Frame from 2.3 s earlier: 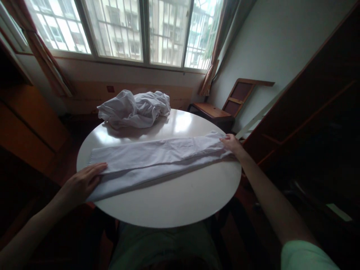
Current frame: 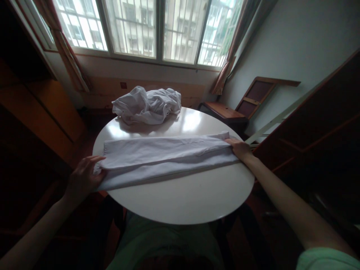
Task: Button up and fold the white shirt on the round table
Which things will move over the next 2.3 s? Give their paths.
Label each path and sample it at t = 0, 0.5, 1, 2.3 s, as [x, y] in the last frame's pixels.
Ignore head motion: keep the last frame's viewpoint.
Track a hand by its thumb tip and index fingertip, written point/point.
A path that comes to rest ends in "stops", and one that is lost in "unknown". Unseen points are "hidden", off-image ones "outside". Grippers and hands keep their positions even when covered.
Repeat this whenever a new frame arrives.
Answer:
left hand: [105, 167]/[106, 163] [100, 171]/[103, 172] [114, 153]/[115, 155] [129, 148]/[128, 141]
right hand: [231, 144]/[222, 142] [232, 143]/[223, 140] [228, 142]/[219, 139] [228, 132]/[229, 135]

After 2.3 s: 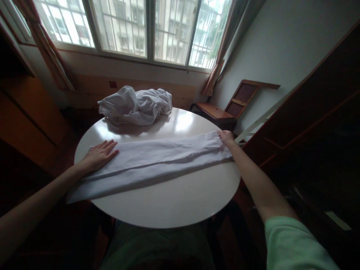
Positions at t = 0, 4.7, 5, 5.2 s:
white button-up shirt: [160, 161] [175, 154] stops
right hand: [216, 132]/[217, 135] [174, 149]/[180, 145] [173, 150]/[180, 148] [173, 151]/[180, 150]

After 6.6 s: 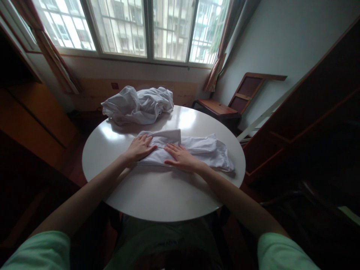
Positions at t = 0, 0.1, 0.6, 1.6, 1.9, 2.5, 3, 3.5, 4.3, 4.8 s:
left hand: [156, 147]/[152, 138] [157, 148]/[153, 140] [158, 144]/[159, 139] [149, 140]/[145, 135] [150, 143]/[147, 137] [142, 169]/[140, 153] [130, 168]/[129, 171] [133, 170]/[134, 170] [179, 156]/[180, 144] [186, 161]/[184, 152]
right hand: [164, 163]/[162, 149] [165, 160]/[162, 150] [160, 147]/[163, 148] [174, 141]/[176, 136] [174, 141]/[176, 136] [160, 152]/[160, 142] unknown

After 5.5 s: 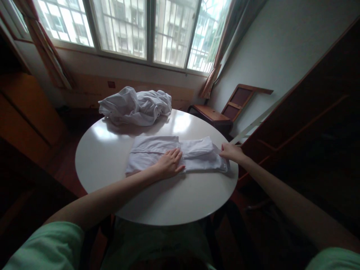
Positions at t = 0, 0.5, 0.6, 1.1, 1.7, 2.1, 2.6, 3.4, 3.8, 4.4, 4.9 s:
white button-up shirt: [179, 155] [185, 160] [192, 166] [190, 168] [191, 172] [192, 172] [192, 172] [192, 171] [193, 172] [198, 176] [203, 161]
left hand: [185, 168]/[182, 153] [189, 185]/[194, 168] [190, 193]/[199, 177] [164, 155]/[178, 159] [172, 210]/[172, 206] [174, 198]/[169, 201] [175, 192]/[167, 197] [164, 214]/[184, 200] [165, 208]/[176, 204] [168, 178]/[192, 168] [192, 179]/[196, 172]
right hand: [220, 154]/[222, 152] [203, 141]/[203, 139] [194, 148]/[193, 145] [205, 153]/[207, 148] [227, 216]/[222, 206] [222, 215]/[214, 206] [222, 209]/[223, 215] [221, 217]/[213, 197] [228, 216]/[215, 208] [248, 213]/[233, 200] [238, 142]/[235, 145]

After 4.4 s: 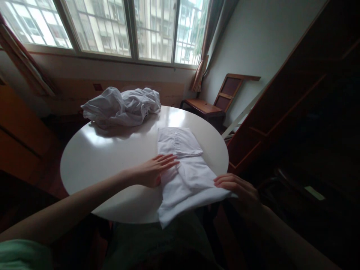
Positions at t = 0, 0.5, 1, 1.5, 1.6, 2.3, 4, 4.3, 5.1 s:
white button-up shirt: [184, 170] [189, 154] [183, 145] [181, 146] [179, 152] [168, 153] [146, 146] [138, 147] [134, 150]
left hand: [158, 175]/[180, 162] [181, 173]/[185, 166] unknown
right hand: [230, 199]/[217, 188] [218, 131]/[218, 134] [194, 125]/[192, 132] [190, 151]/[191, 152] [188, 156]/[189, 156] [187, 141]/[188, 139] [183, 140]/[186, 138] [180, 144]/[183, 139] [169, 165]/[159, 160]

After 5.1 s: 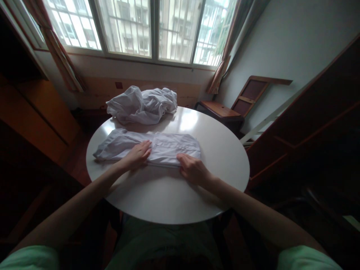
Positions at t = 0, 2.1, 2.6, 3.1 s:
right hand: [184, 168]/[175, 161] [169, 159]/[167, 160] [165, 158]/[165, 157] [163, 163]/[164, 151]

